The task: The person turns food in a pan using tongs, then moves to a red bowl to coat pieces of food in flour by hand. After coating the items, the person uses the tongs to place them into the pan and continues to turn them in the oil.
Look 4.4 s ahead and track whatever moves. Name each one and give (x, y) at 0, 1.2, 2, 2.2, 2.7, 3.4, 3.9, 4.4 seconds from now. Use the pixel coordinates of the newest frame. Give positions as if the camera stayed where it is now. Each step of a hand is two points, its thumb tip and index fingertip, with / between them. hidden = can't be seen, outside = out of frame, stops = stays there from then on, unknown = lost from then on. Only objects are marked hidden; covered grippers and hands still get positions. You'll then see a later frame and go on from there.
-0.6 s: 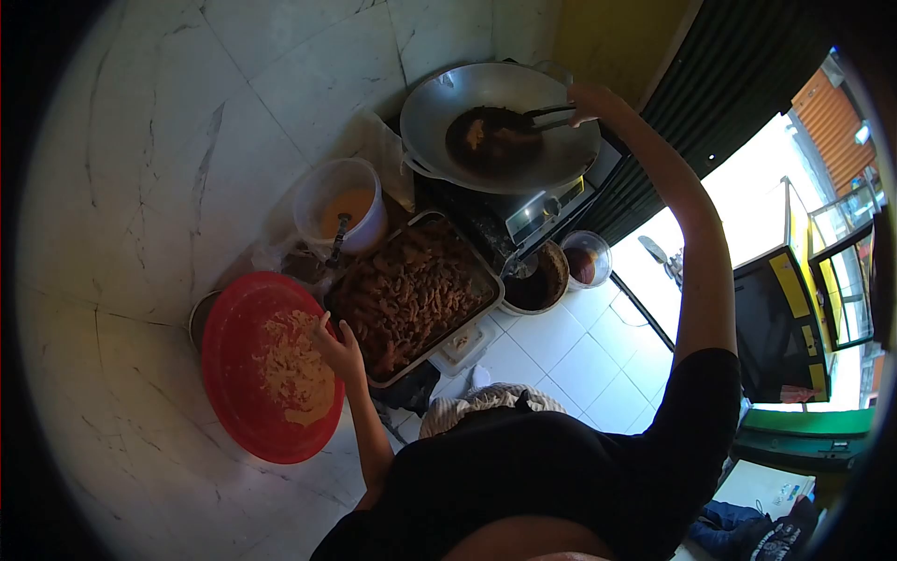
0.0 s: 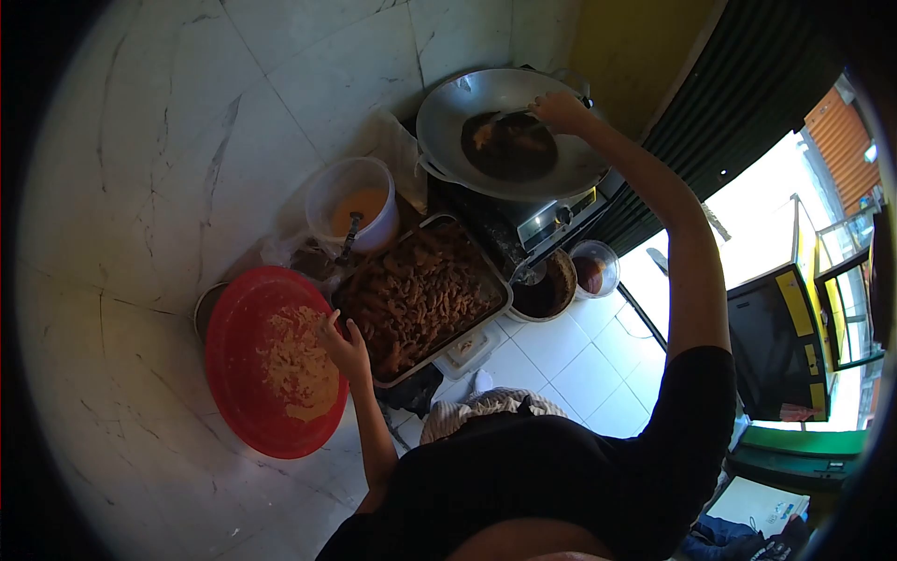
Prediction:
metal tongs with green handle: (521, 112) (528, 134) (556, 135) (551, 147) (548, 160) (509, 169) (438, 275) (433, 271)
golden battered food pieces: (486, 135) (486, 144) (506, 141) (505, 139) (506, 144) stops
left hand: (349, 320)/(337, 312) (349, 321)/(340, 313) (349, 322)/(340, 314) (349, 322)/(341, 315) (349, 324)/(340, 316) (334, 339)/(324, 330) (341, 357)/(332, 353) (340, 358)/(332, 355)
right hand: (552, 122)/(538, 111) (556, 141)/(546, 123) (577, 141)/(584, 132) (569, 153)/(575, 141) (570, 171)/(570, 153) (541, 192)/(541, 164) (466, 292)/(474, 268) (459, 280)/(463, 259)

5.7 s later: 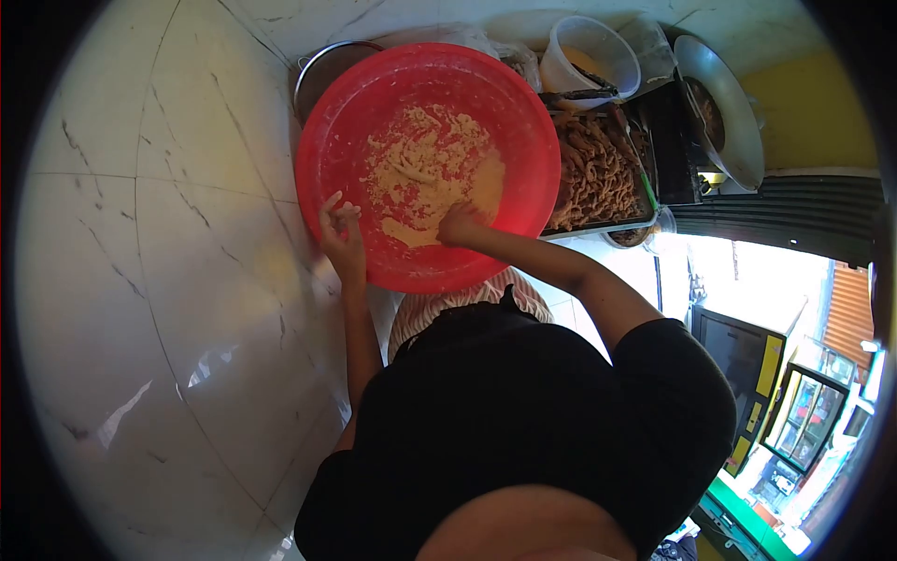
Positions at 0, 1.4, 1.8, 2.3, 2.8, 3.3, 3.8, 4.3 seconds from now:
bunch of pale flour-coated food strips: (343, 215) (332, 220) (341, 219) (338, 226) (418, 187) (451, 177) (454, 177) (439, 163)
left hand: (351, 206)/(342, 194) (336, 210)/(330, 203) (340, 210)/(336, 205) (341, 215)/(337, 209) (398, 200)/(394, 189) (451, 171)/(453, 163) (441, 155)/(454, 153) (421, 137)/(432, 133)
right hand: (451, 233)/(458, 207) (397, 210)/(402, 203) (377, 223)/(368, 211) (446, 244)/(444, 244) (434, 193)/(420, 177) (459, 196)/(452, 194) (464, 207)/(455, 200) (459, 202)/(450, 187)

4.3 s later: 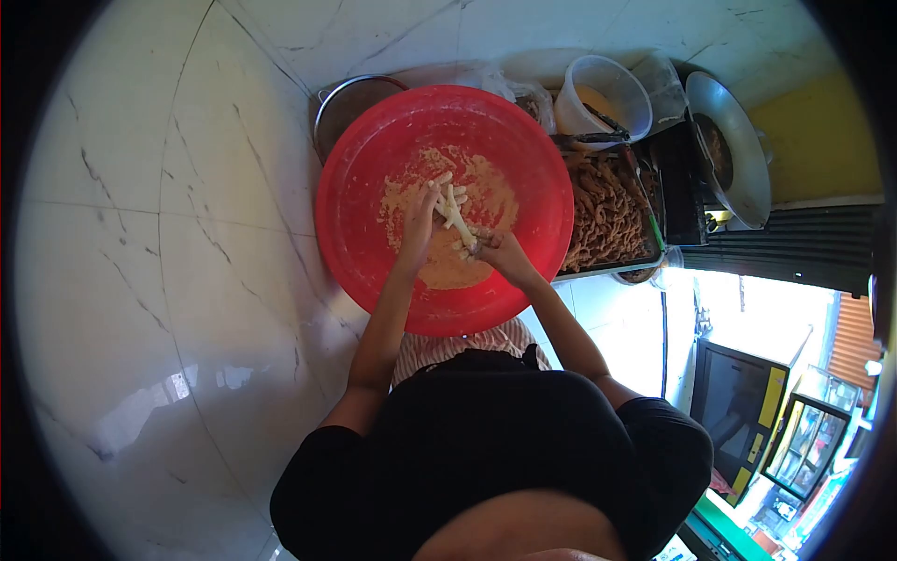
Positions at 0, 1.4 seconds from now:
bunch of pale flour-coated food strips: (453, 210) (480, 212)
left hand: (436, 186)/(447, 180) (481, 222)/(473, 201)
right hand: (471, 249)/(462, 233) (482, 214)/(474, 212)

